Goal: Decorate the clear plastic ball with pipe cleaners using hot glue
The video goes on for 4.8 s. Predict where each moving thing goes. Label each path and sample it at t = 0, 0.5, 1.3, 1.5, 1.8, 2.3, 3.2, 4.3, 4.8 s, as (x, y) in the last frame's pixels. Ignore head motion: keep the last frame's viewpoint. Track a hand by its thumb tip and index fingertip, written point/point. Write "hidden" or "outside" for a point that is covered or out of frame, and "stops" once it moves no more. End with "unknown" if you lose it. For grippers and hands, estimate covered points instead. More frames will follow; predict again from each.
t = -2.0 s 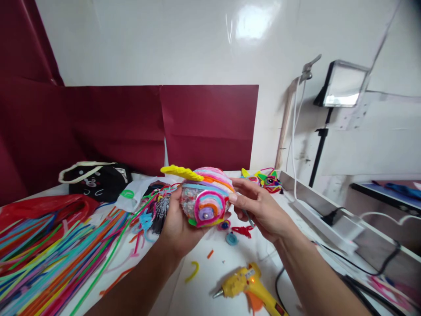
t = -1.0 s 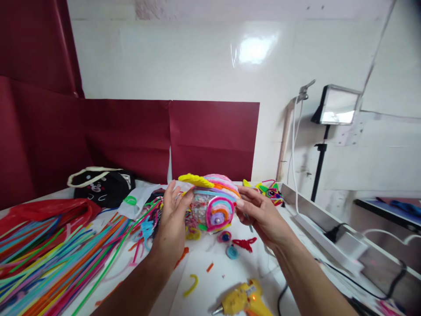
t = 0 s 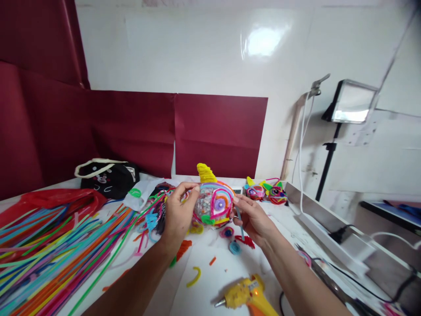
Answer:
plastic ball decorated with colorful pipe cleaners: (214, 205) (215, 203) (222, 198) (221, 198) (222, 200) (221, 196) (215, 194) (211, 193) (211, 190)
light blue pipe cleaner: (241, 226) (241, 225) (243, 221) (239, 223) (231, 228) (235, 223) (225, 197) (219, 202) (225, 214)
left hand: (197, 187)/(197, 189) (198, 187)/(197, 187) (230, 225)/(210, 178) (230, 224)/(212, 178) (231, 220)/(213, 179) (224, 212)/(210, 178) (218, 201)/(193, 176) (211, 194)/(192, 177) (204, 190)/(190, 176)
right hand: (232, 198)/(231, 198) (233, 197)/(232, 196) (240, 193)/(239, 196) (238, 195)/(236, 196) (238, 200)/(235, 197) (237, 197)/(236, 195) (228, 201)/(237, 195) (224, 211)/(230, 192) (220, 224)/(230, 188)

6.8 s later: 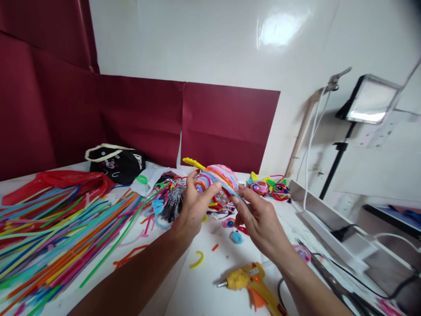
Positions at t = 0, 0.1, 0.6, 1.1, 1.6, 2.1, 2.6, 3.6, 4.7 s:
light blue pipe cleaner: (232, 192) (232, 192) (232, 193) (231, 195) (233, 203) (234, 202) (232, 196) (251, 212) (255, 188)
left hand: (218, 181)/(200, 169) (217, 180)/(200, 169) (205, 176)/(201, 170) (211, 179)/(201, 169) (213, 178)/(201, 167) (214, 182)/(208, 166) (218, 185)/(206, 165) (220, 185)/(210, 166) (211, 176)/(210, 167)
right hand: (233, 198)/(230, 203) (234, 198)/(231, 207) (232, 198)/(227, 203) (231, 202)/(228, 200) (222, 218)/(225, 201) (240, 221)/(232, 203) (241, 209)/(232, 200) (252, 195)/(236, 199) (278, 298)/(276, 298)

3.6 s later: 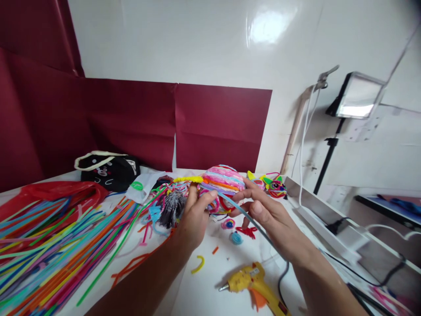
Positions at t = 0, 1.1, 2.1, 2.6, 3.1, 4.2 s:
black-handled scissors: (359, 295) (359, 295) (333, 279) (310, 268) (266, 246) (248, 230)
light blue pipe cleaner: (249, 218) (252, 190) (256, 193) (249, 181) (254, 184) hidden
left hand: (216, 191)/(206, 172) (208, 182)/(206, 173) (209, 184)/(212, 174) (206, 183)/(213, 179) (207, 185)/(213, 179) unknown
right hand: (249, 203)/(233, 205) (279, 298)/(277, 298) (354, 302)/(346, 278) unknown

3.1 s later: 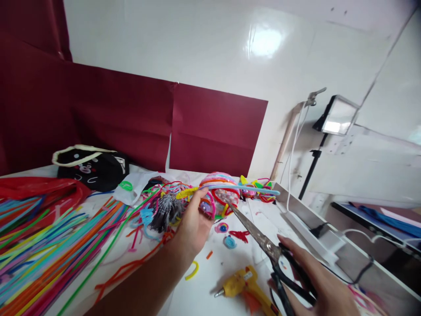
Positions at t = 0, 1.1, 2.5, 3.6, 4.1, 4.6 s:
plastic ball decorated with colorful pipe cleaners: (218, 194) hidden (223, 202) hidden (219, 199) (225, 198)
black-handled scissors: (274, 252) (258, 237) (255, 239) (254, 243) (282, 247) (299, 265)
light blue pipe cleaner: (253, 190) hidden (264, 210) hidden (221, 261) (221, 261)
right hand: (278, 276)/(276, 240) (264, 257)/(270, 226) (262, 259)/(265, 231) (257, 264)/(260, 241) (283, 272)/(285, 250) (307, 279)/(304, 261)

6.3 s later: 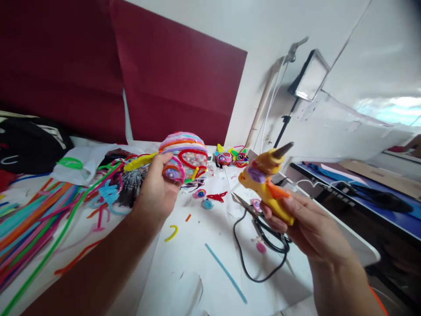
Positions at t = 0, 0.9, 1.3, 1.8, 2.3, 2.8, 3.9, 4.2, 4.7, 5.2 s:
plastic ball decorated with colorful pipe cleaners: (184, 156) (192, 163) (196, 166) (199, 167) (200, 166) (200, 166) (202, 168) (201, 168) (197, 166) (202, 169)
yellow hot glue gun: (261, 176) (257, 181) (249, 191) (251, 196) (249, 199) (248, 200) (256, 191) (257, 188) (231, 233) (229, 233)
right hand: (279, 196)/(263, 199) (239, 194)/(239, 190) (235, 205)/(239, 194) (240, 206)/(241, 197) (241, 210)/(242, 195) (242, 211)/(240, 196) (241, 207)/(242, 196) (250, 205)/(247, 213) (233, 244)/(236, 244) (221, 189)/(227, 173)

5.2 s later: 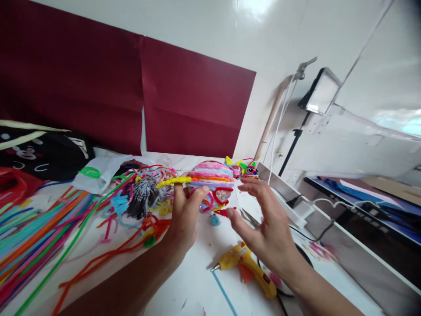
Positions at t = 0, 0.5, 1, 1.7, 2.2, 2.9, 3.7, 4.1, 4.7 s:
plastic ball decorated with colorful pipe cleaners: (212, 183) (211, 183) (211, 184) (209, 186) stops
right hand: (231, 208)/(238, 190) (220, 193)/(231, 177) (220, 192)/(230, 179) (218, 191)/(229, 179) (214, 191)/(223, 179) (213, 192)/(222, 181) (213, 191)/(222, 182) (213, 191)/(222, 182) (218, 185)/(225, 177)

